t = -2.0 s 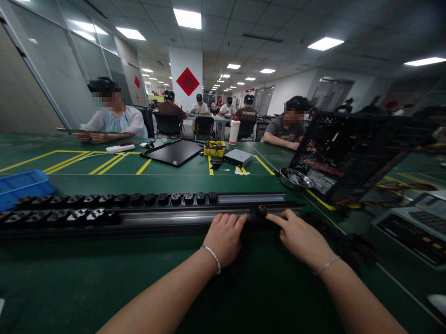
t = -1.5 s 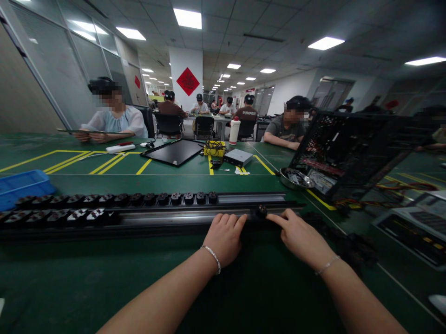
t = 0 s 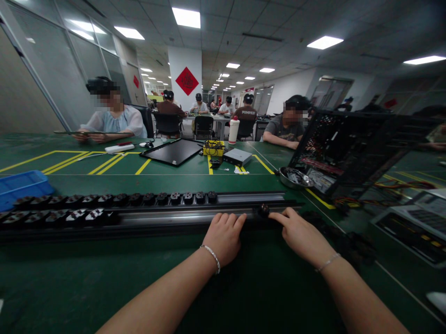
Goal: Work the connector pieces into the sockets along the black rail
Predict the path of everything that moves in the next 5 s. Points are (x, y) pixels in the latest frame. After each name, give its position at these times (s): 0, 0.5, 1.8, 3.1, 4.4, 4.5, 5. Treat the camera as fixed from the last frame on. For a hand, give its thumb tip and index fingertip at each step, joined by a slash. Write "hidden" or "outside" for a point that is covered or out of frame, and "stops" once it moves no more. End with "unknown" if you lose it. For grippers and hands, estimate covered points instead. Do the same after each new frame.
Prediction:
black round socket module: (263, 212) (266, 211) (270, 210) (271, 209) (274, 210) stops
right hand: (287, 227)/(269, 216) (287, 226)/(270, 216) (283, 224)/(274, 217) (277, 211)/(280, 202) (280, 211)/(279, 203) stops

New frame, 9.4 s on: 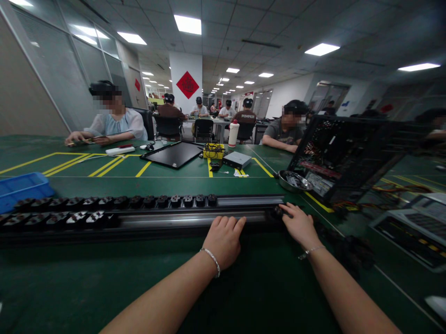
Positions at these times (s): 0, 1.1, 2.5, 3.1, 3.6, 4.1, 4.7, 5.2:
black round socket module: (278, 212) (281, 212) (283, 212) (284, 212) (285, 212) stops
right hand: (285, 214)/(278, 207) (287, 214)/(278, 207) (289, 215)/(281, 206) (289, 214)/(289, 206) stops

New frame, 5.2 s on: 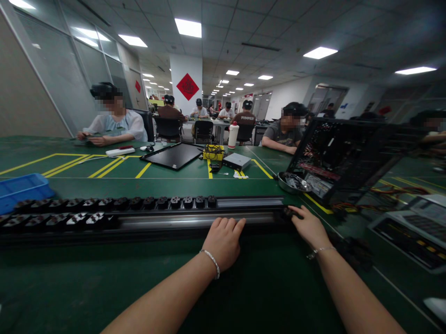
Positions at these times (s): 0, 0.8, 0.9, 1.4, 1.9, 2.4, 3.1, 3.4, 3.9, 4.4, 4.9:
black round socket module: (287, 213) (290, 213) (290, 213) (290, 214) (291, 213) (293, 213) (295, 213) stops
right hand: (292, 215)/(289, 207) (294, 215)/(290, 207) (294, 215)/(290, 207) (296, 216)/(291, 208) (295, 214)/(295, 208) (297, 214)/(296, 208) (299, 215)/(297, 208) stops

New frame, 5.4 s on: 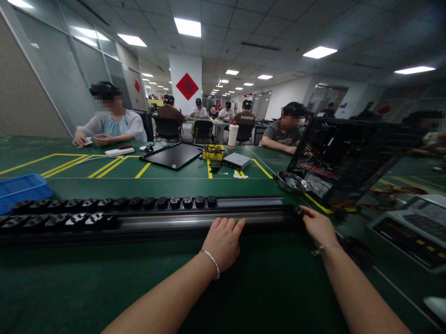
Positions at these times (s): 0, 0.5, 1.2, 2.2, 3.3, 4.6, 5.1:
right hand: (303, 215)/(300, 209) (305, 215)/(301, 207) (306, 216)/(301, 207) (307, 215)/(301, 208) (309, 215)/(302, 209) (295, 232)/(294, 223) (298, 231)/(306, 217)

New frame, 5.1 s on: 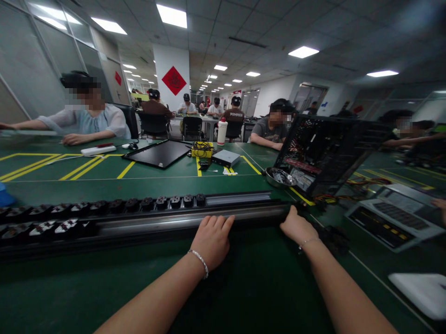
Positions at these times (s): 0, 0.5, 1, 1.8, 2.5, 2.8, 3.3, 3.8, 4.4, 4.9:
black round socket module: (88, 228) (88, 228) (88, 228) (78, 224) (84, 224) stops
left hand: (226, 238)/(235, 218) (227, 237)/(235, 218) (227, 237)/(231, 217) (106, 236)/(91, 221) (111, 235)/(98, 229) (111, 236)/(99, 228) (108, 235)/(89, 215) (111, 236)/(101, 221) (113, 235)/(104, 220) (115, 234)/(104, 220)
right hand: (284, 224)/(291, 210) (285, 223)/(289, 208) (239, 227)/(232, 213) (240, 223)/(235, 216) (231, 217)/(232, 223) (232, 217)/(233, 224) (232, 217)/(234, 225) (226, 219)/(227, 200) (192, 226)/(192, 216) (194, 227)/(195, 219)

